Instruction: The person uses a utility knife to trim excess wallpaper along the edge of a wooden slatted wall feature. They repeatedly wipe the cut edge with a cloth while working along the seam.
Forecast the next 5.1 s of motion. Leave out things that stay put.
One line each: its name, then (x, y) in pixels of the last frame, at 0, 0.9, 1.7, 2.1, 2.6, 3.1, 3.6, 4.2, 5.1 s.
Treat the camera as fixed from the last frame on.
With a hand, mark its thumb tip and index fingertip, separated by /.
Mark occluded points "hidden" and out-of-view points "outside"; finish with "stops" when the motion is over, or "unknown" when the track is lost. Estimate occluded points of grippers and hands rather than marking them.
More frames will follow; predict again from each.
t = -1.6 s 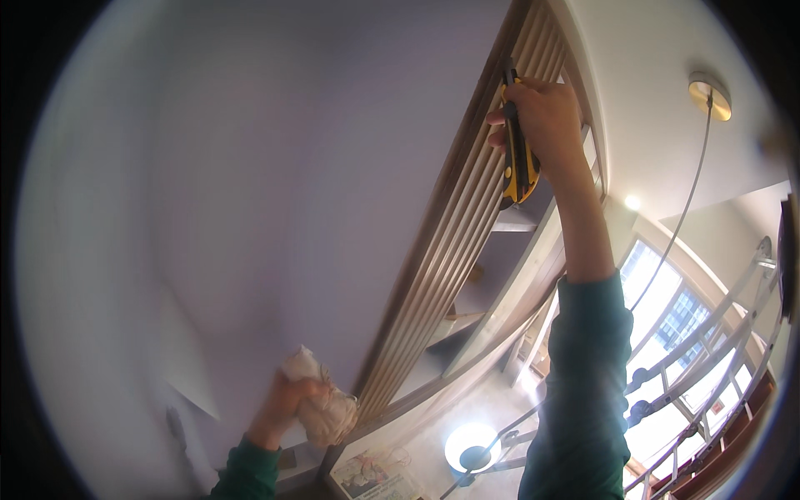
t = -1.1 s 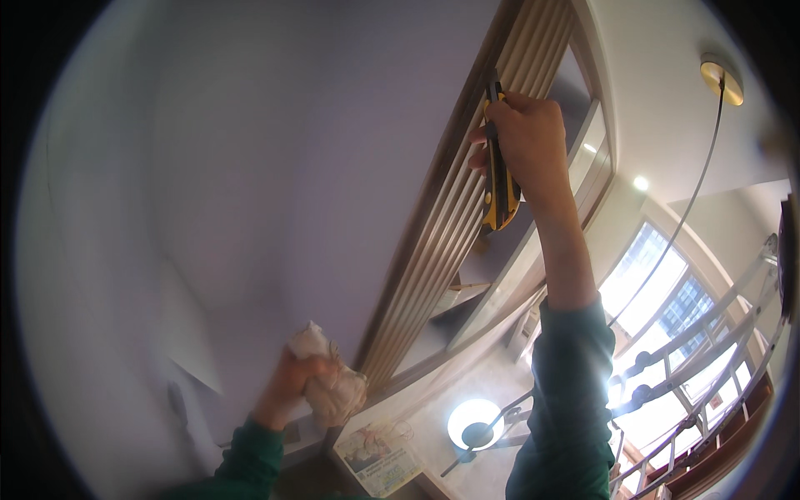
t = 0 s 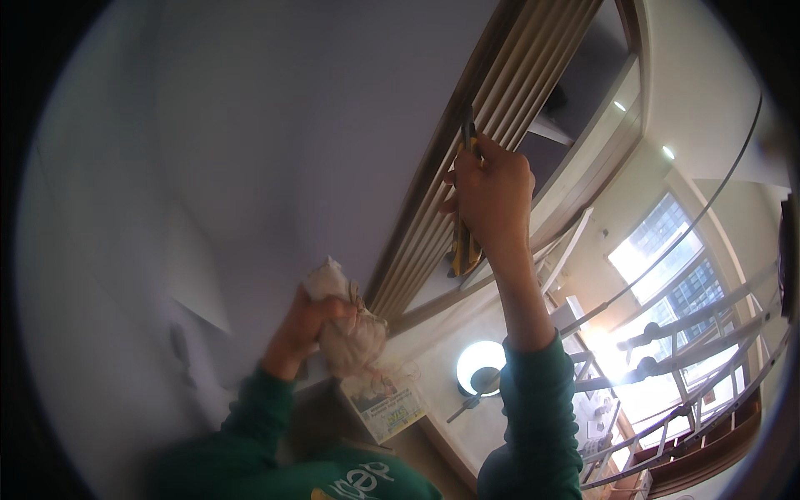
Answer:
yellow and black utility knife: (468, 200) (424, 239) (394, 126) (396, 111) (382, 154) (362, 224) (420, 364) (376, 407) (296, 314)
crumpled off-white cloth: (348, 325) (335, 311) (288, 339) (285, 352) (286, 352) (286, 344) (275, 349) (268, 351) (274, 362)
thin curled trimming strips: (358, 297) (340, 277) (280, 306) (278, 318) (273, 316) (279, 311) (263, 310) (262, 321) (250, 337)
left hand: (345, 308)/(345, 285) (334, 295)/(337, 276) (272, 320)/(266, 293) (267, 331)/(266, 322) (268, 333)/(267, 322) (262, 327)/(265, 315) (257, 329)/(258, 314) (257, 339)/(258, 326) (248, 349)/(246, 342)
right hand: (471, 153)/(460, 153) (423, 224)/(426, 210) (402, 97)/(419, 104) (409, 71)/(429, 90) (388, 121)/(406, 136) (363, 197)/(381, 205) (427, 349)/(419, 340) (374, 394)/(367, 393) (297, 334)/(299, 307)

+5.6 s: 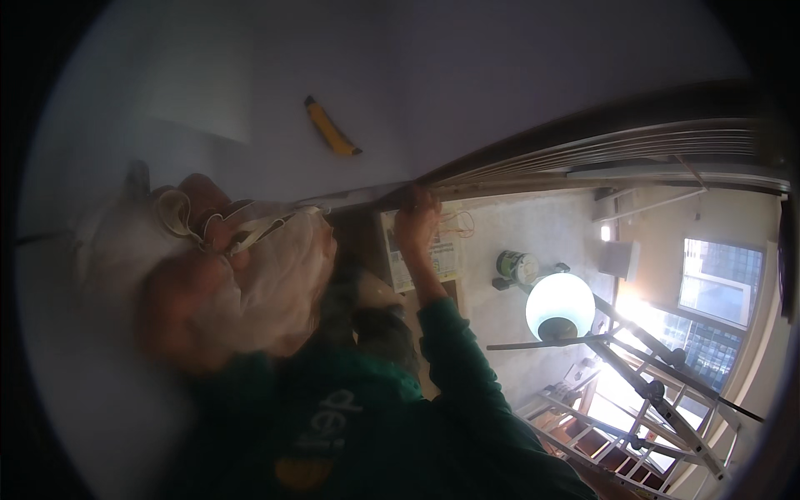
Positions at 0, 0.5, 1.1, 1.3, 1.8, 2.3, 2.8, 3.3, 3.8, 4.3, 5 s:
crumpled off-white cloth: (244, 275) (269, 254) (280, 240) (280, 220) (357, 316) (405, 364) (371, 303) (396, 208) (409, 197) (391, 231) (334, 291)
thin curled trimming strips: (210, 222) (248, 210) (266, 185) (279, 169) (392, 291) (431, 361) (464, 403) (452, 427) (451, 419) (450, 410) (462, 398)
left hand: (207, 258)/(210, 221) (231, 247)/(233, 205) (250, 219)/(255, 195) (270, 204)/(271, 181) (374, 312)/(382, 288) (400, 378)/(397, 364) (366, 289)/(373, 289) (401, 217)/(396, 208) (411, 198)/(409, 193) (393, 225)/(393, 231) (331, 280)/(330, 278)
right hand: (407, 205)/(413, 186) (455, 207)/(450, 192) (466, 200)/(466, 190) (419, 215)/(417, 205) (413, 303)/(386, 287) (441, 360)/(433, 361) (467, 396)/(462, 405) (453, 430)/(451, 433) (438, 444)/(437, 448) (455, 408)/(456, 406) (460, 400)/(462, 397)

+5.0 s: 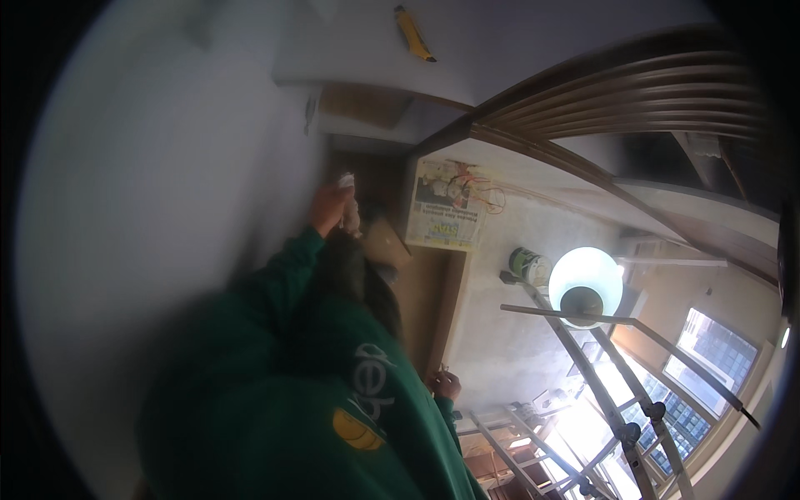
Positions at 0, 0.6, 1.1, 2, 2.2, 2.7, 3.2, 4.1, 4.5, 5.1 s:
crumpled off-white cloth: (350, 204) (352, 207) (380, 197) (509, 109) (625, 49) (459, 134) (449, 161) (418, 153) (401, 189) (423, 159)
thin curled trimming strips: (441, 372) (432, 365) (434, 347) hidden hidden hidden hidden hidden hidden hidden
left hand: (351, 190)/(350, 190) (358, 189)/(359, 188) (387, 180)/(383, 178) (578, 79)/(547, 79) (627, 61)/(637, 42) (461, 142)/(462, 131) (457, 171)/(448, 148) (428, 152)/(420, 126) (406, 165)/(407, 168) (423, 150)/(425, 158)
right hand: (438, 373)/(442, 371) (436, 371)/(438, 368) (425, 386)/(425, 388) (430, 349)/(434, 347) (431, 356)/(433, 355) (465, 348)/(463, 346) (456, 361)/(458, 361) (472, 343)/(472, 341) (470, 345)/(469, 343) (446, 351)/(444, 352)

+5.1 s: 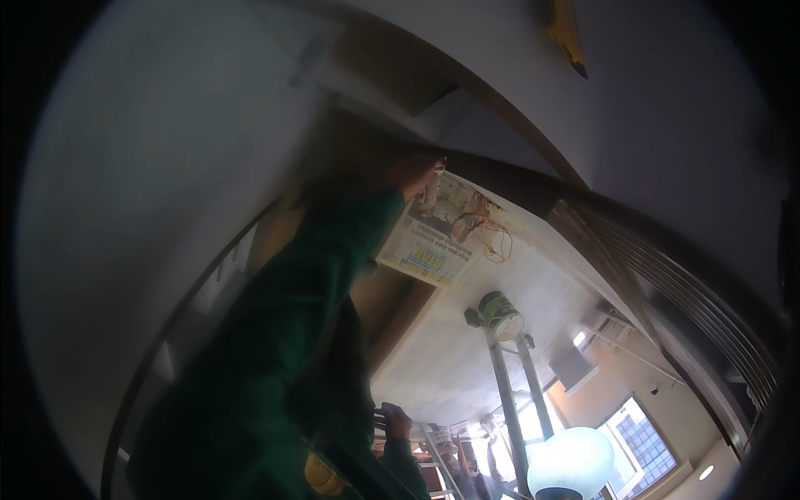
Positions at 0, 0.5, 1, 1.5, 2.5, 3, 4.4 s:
crumpled off-white cloth: (435, 171) (494, 176) (470, 193) (448, 209) (325, 352) (374, 466) (475, 476)
left hand: (439, 159)/(437, 170) (509, 177)/(512, 169) (497, 175)/(502, 171) (468, 203)/(468, 182) (324, 359)/(330, 333) (393, 491)/(389, 419) (452, 471)/(480, 433)
right hand: (384, 406)/(382, 404) (387, 409)/(385, 406) (395, 409)/(392, 406) (398, 408)/(395, 405) (394, 399)/(393, 387) (416, 447)/(392, 424) (540, 499)/(515, 465)

